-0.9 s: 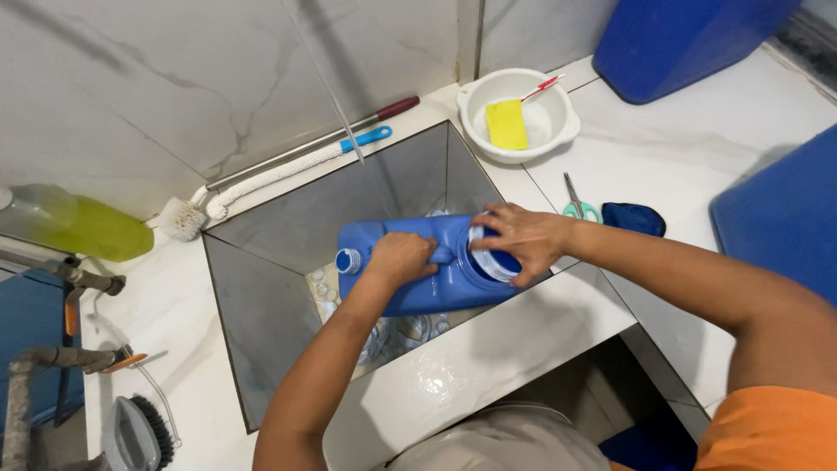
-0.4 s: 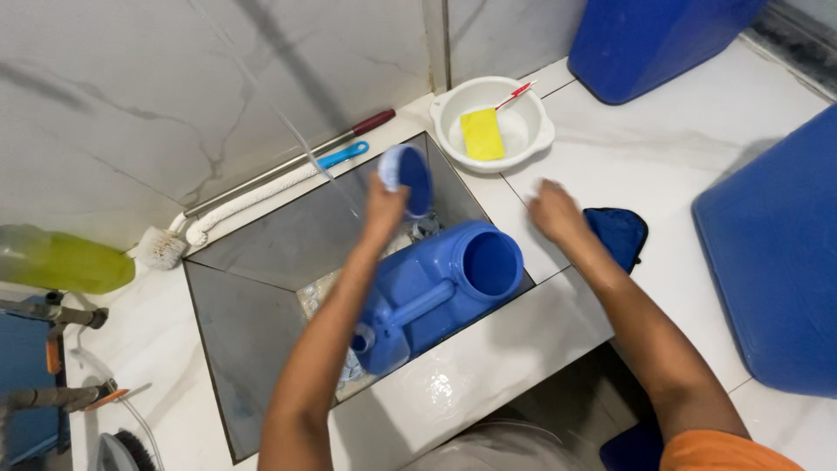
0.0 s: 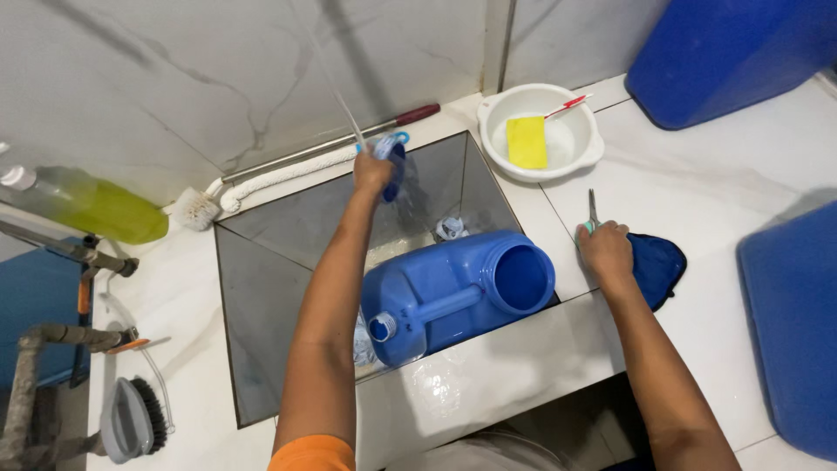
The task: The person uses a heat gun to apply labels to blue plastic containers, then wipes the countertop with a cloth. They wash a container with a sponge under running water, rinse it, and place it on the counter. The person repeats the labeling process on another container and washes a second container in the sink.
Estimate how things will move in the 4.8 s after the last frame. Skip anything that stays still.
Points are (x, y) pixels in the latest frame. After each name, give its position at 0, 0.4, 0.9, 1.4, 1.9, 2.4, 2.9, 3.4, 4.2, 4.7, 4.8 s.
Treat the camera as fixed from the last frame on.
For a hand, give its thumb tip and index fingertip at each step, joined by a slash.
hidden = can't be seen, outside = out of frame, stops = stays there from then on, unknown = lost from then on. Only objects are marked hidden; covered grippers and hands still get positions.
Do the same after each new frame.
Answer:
large round blue lid: (390, 169) (428, 186) (444, 191) (410, 195) (406, 207) (382, 209) (390, 192) (286, 184) (404, 186) (397, 173) (399, 177)
scissors with mint green handles: (592, 220) (568, 222) (461, 193) (461, 156) (394, 167) (375, 174) (409, 136) (451, 138) (354, 148) (421, 135) (414, 147)
pale blue plastic seal strip: (385, 148) (413, 157) (424, 163) (398, 164) (389, 180) (374, 182) (384, 185) (390, 170) (437, 227) stops
left hand: (393, 161)/(380, 144) (421, 157)/(415, 153) (440, 172)/(438, 157) (417, 179)/(405, 160) (405, 177)/(400, 168) (384, 186)/(378, 170) (389, 199)/(384, 176) (293, 217)/(267, 194) (373, 139)/(388, 143) (363, 104)/(371, 126) (367, 117)/(373, 131)
right hand: (580, 228)/(604, 230) (575, 242)/(585, 242) (473, 186)/(464, 219) (446, 163)/(458, 149) (414, 174)/(414, 156) (392, 177)/(392, 164) (408, 153)/(411, 141) (441, 132)/(442, 128) (352, 149)/(356, 160) (405, 146)/(411, 146) (402, 162)/(411, 155)

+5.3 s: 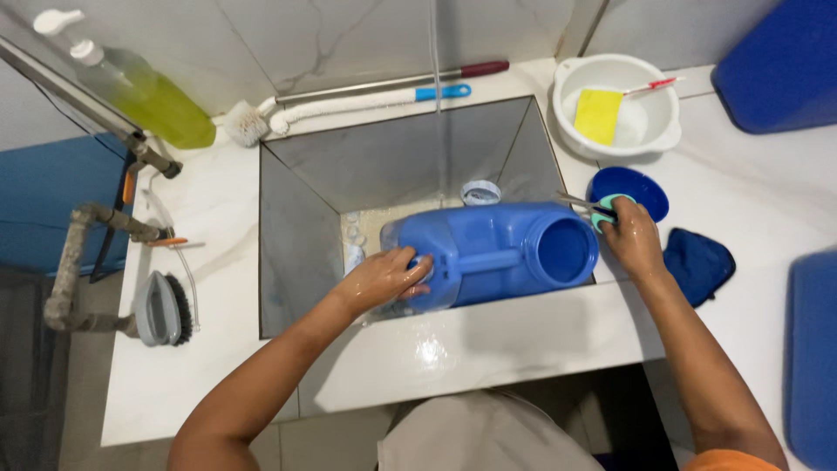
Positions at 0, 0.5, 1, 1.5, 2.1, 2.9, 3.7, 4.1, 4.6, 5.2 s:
scissors with mint green handles: (595, 208) (473, 207) (493, 207) (481, 231) (473, 282) (447, 279) (453, 185) (471, 130) (491, 81) (488, 75)
small blue spout cap: (418, 266) (432, 251) (435, 251) (433, 250) (433, 249) (420, 235) (437, 189) (444, 134) (470, 98) (469, 106)
left hand: (429, 288)/(425, 258) (433, 233)/(415, 252) (451, 247)/(421, 249) (433, 267)/(433, 241) (443, 255)/(438, 232) (441, 245)/(445, 229) (447, 190)/(454, 175) (452, 147)/(447, 127) (489, 104)/(476, 93) (480, 87)/(474, 88)
right hand: (600, 223)/(613, 211) (463, 222)/(479, 210) (481, 222)/(488, 208) (476, 245)/(485, 228) (464, 294)/(467, 303) (466, 271)/(444, 301) (459, 199)/(468, 185) (464, 137)/(472, 125) (479, 94)/(482, 85) (480, 79)/(490, 79)

